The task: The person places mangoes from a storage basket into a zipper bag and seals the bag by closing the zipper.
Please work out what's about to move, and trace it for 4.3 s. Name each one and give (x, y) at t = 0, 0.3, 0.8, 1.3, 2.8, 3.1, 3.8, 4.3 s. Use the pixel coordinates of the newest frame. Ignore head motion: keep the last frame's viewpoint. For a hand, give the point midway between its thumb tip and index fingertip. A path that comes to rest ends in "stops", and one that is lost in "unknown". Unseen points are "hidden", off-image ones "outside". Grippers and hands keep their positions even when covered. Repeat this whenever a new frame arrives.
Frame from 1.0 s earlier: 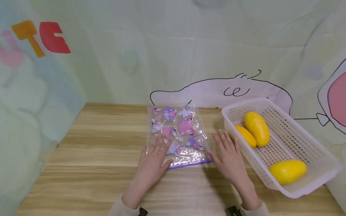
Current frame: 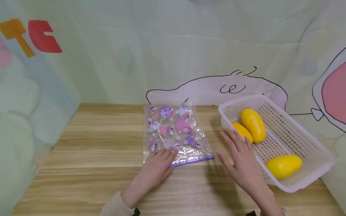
yellow mango: (284, 166) (284, 166) (284, 166) (284, 166) (280, 164) (278, 163) (278, 162) (279, 158)
left hand: (170, 158) (168, 160) (164, 162) (161, 163) (160, 163) (161, 162) (161, 162) (159, 159)
right hand: (212, 143) (221, 148) (244, 150) (262, 149) (270, 162) (267, 161) (267, 162) (271, 158)

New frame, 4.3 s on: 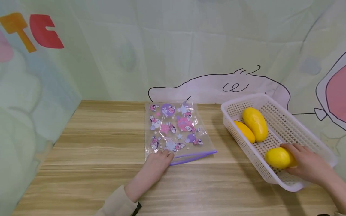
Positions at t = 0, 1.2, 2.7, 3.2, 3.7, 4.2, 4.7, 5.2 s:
yellow mango: (282, 158) (274, 144) (205, 173) (199, 175) (197, 173) (197, 172) (196, 163) (193, 165)
left hand: (161, 158) (160, 154) (163, 153) (163, 153) (167, 156) (169, 157) stops
right hand: (273, 158) (264, 145) (197, 167) (190, 163) (191, 162) (191, 162) (194, 166) (188, 173)

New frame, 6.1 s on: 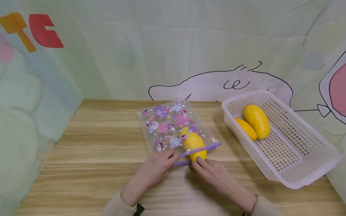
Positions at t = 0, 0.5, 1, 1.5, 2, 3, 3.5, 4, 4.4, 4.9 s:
yellow mango: (194, 145) (189, 140) (187, 135) stops
right hand: (189, 165) (183, 166) (185, 165) (186, 172) (196, 170) (222, 151) (235, 134) (237, 126) (236, 126) (234, 127)

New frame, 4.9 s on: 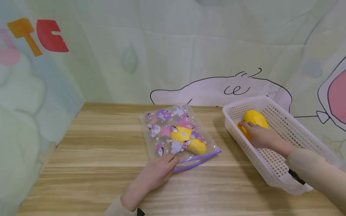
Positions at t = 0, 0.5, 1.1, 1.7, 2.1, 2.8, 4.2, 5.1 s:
orange-yellow mango: (247, 133) (246, 132) (249, 133) (261, 129) (264, 133) (247, 143) (211, 174) (200, 168)
right hand: (235, 131) (235, 132) (238, 133) (252, 131) (252, 132) (240, 143) (206, 174) (196, 172)

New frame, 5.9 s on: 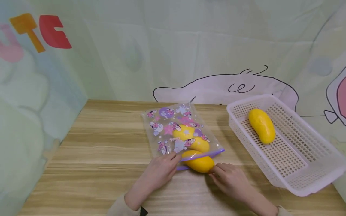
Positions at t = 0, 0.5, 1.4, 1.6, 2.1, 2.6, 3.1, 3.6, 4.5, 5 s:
orange-yellow mango: (198, 161) (195, 157) (192, 153) (193, 154) (194, 156) (192, 150) (192, 145) (191, 149) stops
right hand: (203, 174) (194, 175) (187, 177) (190, 180) (198, 183) (187, 177) (178, 170) (180, 176) (210, 171) (229, 147)

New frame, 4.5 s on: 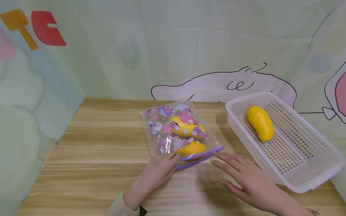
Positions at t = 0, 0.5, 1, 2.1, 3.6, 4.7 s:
right hand: (209, 170) (228, 146) (238, 128) (246, 121) (249, 117) (252, 120)

